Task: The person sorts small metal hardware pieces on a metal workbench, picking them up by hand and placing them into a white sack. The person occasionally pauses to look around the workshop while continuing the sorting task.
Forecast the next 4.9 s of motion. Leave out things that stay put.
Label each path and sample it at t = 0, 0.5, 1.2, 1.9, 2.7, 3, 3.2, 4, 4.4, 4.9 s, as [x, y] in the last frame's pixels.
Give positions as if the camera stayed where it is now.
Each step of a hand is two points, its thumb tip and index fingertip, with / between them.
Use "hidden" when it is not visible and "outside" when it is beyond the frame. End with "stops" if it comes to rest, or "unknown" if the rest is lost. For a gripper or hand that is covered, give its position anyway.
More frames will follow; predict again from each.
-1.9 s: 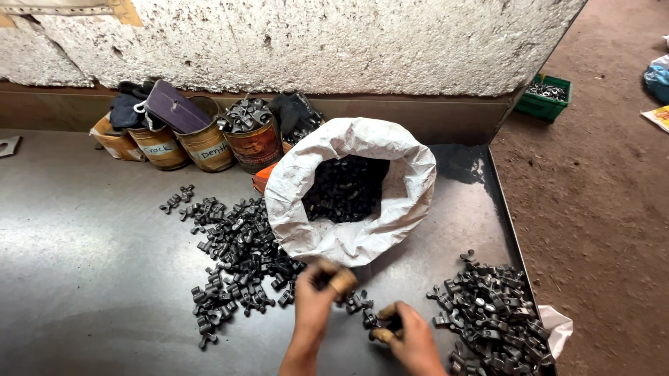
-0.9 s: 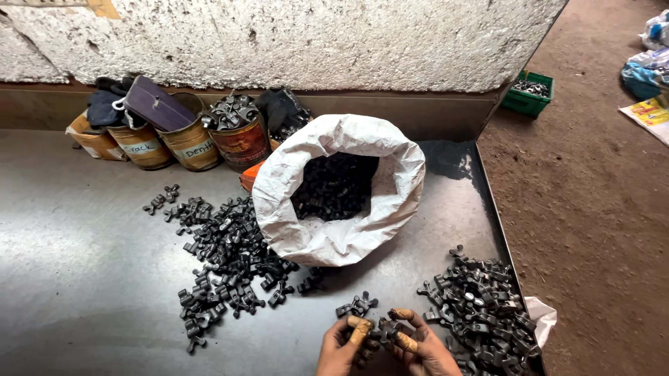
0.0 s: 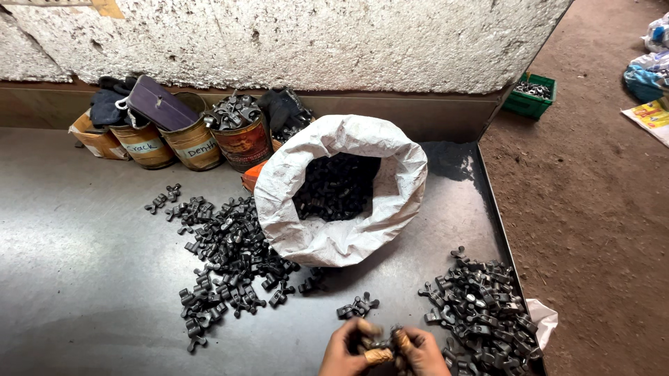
handful of small metal pieces: [385, 344] [356, 308] [398, 333] [386, 333] [385, 304] [383, 311] [380, 299] [385, 327] [391, 341] [392, 347]
small cluster of metal pieces: [202, 310] [202, 310] [202, 310] [202, 310] [202, 310] [202, 303] [208, 300] [341, 317] [355, 302] [355, 302]
left hand: [386, 354]/[377, 329] [349, 301]/[343, 276] [363, 338]/[356, 306] [381, 345]/[374, 334] [242, 320]/[194, 292] [224, 329]/[180, 281] [227, 327]/[190, 283] [341, 350]/[316, 297] [379, 352]/[368, 326] [390, 365]/[378, 355]
right hand: [392, 323]/[385, 330] [366, 322]/[358, 292] [391, 338]/[389, 319] [400, 326]/[390, 311] [384, 280]/[377, 286] [370, 286]/[368, 293] [361, 279]/[364, 278] [388, 337]/[389, 308] [406, 338]/[399, 320] [403, 325]/[393, 320]

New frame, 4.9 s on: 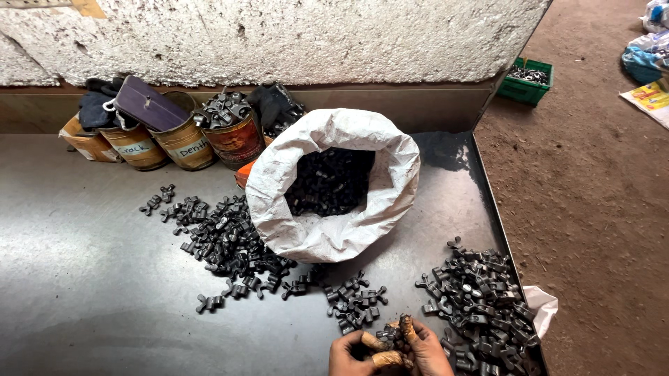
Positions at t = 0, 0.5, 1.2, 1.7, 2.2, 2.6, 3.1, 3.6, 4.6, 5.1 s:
handful of small metal pieces: [393, 338] [385, 337] [382, 344] [385, 340] [392, 343] [383, 347] [370, 298] [383, 330] [376, 326] [365, 305]
left hand: [391, 356]/[380, 346] [370, 331]/[361, 322] [344, 317]/[334, 294] [375, 348]/[372, 321] [387, 352]/[374, 339] [380, 352]/[374, 326] [344, 274]/[336, 252] [357, 318]/[364, 316] [366, 314]/[359, 313] [348, 303]/[334, 277]
right hand: [404, 316]/[393, 312] [386, 337]/[386, 324] [387, 360]/[381, 326] [393, 347]/[391, 317] [397, 331]/[382, 324] [389, 337]/[381, 327] [376, 306]/[374, 287] [394, 344]/[393, 312] [375, 319]/[374, 314] [367, 313]/[368, 292]

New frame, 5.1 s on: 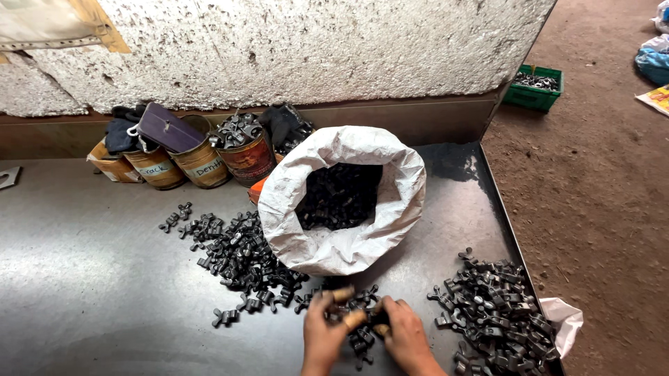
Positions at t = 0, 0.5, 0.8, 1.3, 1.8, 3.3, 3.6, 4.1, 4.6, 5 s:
handful of small metal pieces: [378, 319] [397, 336] [394, 342] [398, 337] [402, 340] [403, 339] [388, 332] [398, 346] [393, 345] [369, 299]
left hand: [361, 316]/[347, 291] [385, 358]/[368, 324] [385, 337]/[376, 323] [364, 308]/[352, 298] [376, 350]/[362, 321] [352, 284]/[347, 268] [356, 307]/[347, 285] [382, 347]/[373, 314] [383, 347]/[366, 329] [334, 326]/[320, 283]
right hand: [381, 327]/[381, 306] [402, 343]/[403, 320] [406, 343]/[400, 323] [394, 347]/[391, 328] [403, 352]/[393, 325] [389, 353]/[395, 326] [386, 344]/[387, 320] [410, 355]/[403, 325] [402, 341]/[392, 328] [361, 312]/[363, 278]

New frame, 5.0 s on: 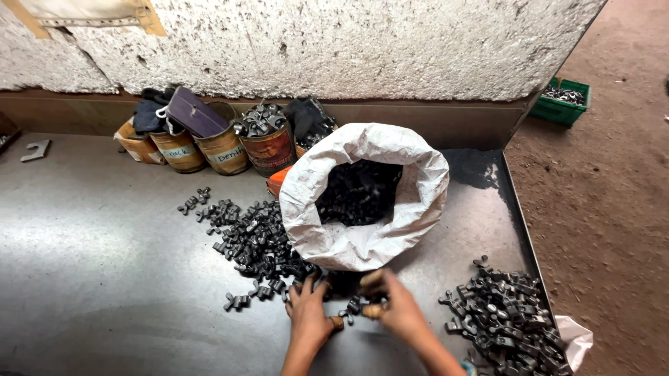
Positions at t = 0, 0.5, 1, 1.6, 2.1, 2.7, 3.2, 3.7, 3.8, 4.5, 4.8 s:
handful of small metal pieces: [376, 299] [400, 327] [401, 338] [416, 344] [405, 317] [402, 313] [403, 337] [413, 343] [413, 343] [376, 337] [383, 347]
small cluster of metal pieces: [355, 306] [356, 322] [359, 319] [359, 319] [359, 319] [364, 323] hidden hidden hidden hidden hidden
left hand: [338, 322]/[328, 278] [357, 345]/[348, 307] [392, 351]/[386, 334] [397, 356]/[383, 339] [354, 284]/[349, 270] [370, 347]/[359, 303] [391, 350]/[385, 331] [391, 355]/[381, 339] [392, 356]/[381, 333] [363, 291]/[358, 278] [360, 337]/[354, 317]
right hand: [368, 310]/[372, 277] [398, 336]/[402, 314] [416, 332]/[406, 318] [423, 325]/[403, 323] [393, 328]/[392, 309] [406, 322]/[407, 304] [420, 333]/[414, 317] [421, 323]/[406, 324] [420, 325]/[406, 328] [381, 358]/[377, 330] [382, 371]/[381, 331]

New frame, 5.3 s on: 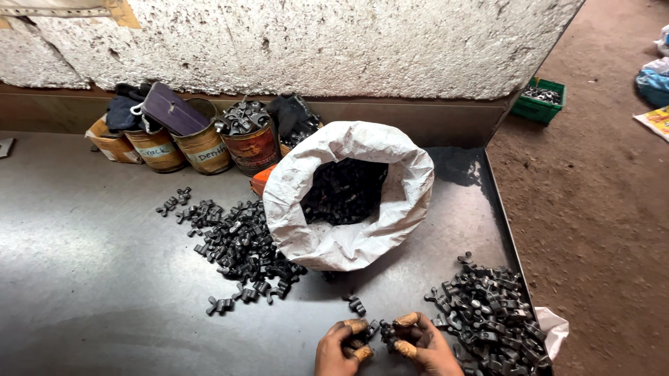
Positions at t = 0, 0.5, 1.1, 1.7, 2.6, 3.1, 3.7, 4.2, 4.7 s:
handful of small metal pieces: [393, 334] [395, 341] [502, 318] hidden hidden hidden hidden hidden hidden
few dark metal pieces: hidden hidden [370, 334] [385, 334] [393, 343] [379, 327] [379, 341] [387, 340] [393, 346]
left hand: [369, 351]/[364, 325] [371, 341]/[364, 321] [354, 323]/[346, 289] [363, 335]/[363, 308] [386, 353]/[381, 341] [344, 270]/[339, 258] [368, 348]/[367, 322] [379, 347]/[370, 334] [360, 339]/[348, 316]
right hand: [396, 342]/[398, 316] [404, 342]/[401, 323] [486, 320]/[495, 308] [397, 345]/[402, 325] [406, 348]/[398, 331] [370, 340]/[374, 313] [391, 354]/[389, 328] [404, 347]/[393, 326] [400, 343]/[396, 322]

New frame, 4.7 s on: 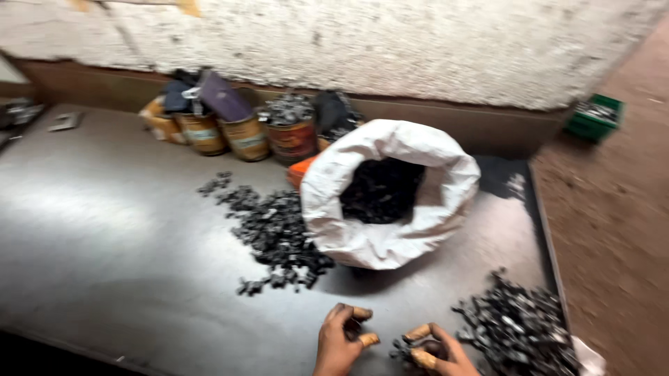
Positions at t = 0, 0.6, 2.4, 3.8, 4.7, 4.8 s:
pile of dark metal pieces: [279, 235] [280, 236] [317, 263] [332, 302] [314, 291] [314, 291]
left hand: [376, 341]/[366, 316] [278, 293]/[260, 230] [306, 260]/[297, 249] [346, 317]/[320, 286] [397, 324]/[391, 298] [399, 320]/[395, 299]
right hand: [416, 351]/[413, 330] [323, 299]/[316, 267] [355, 320]/[351, 285] [407, 337]/[419, 313] [440, 320]/[429, 311] [437, 322]/[426, 315]

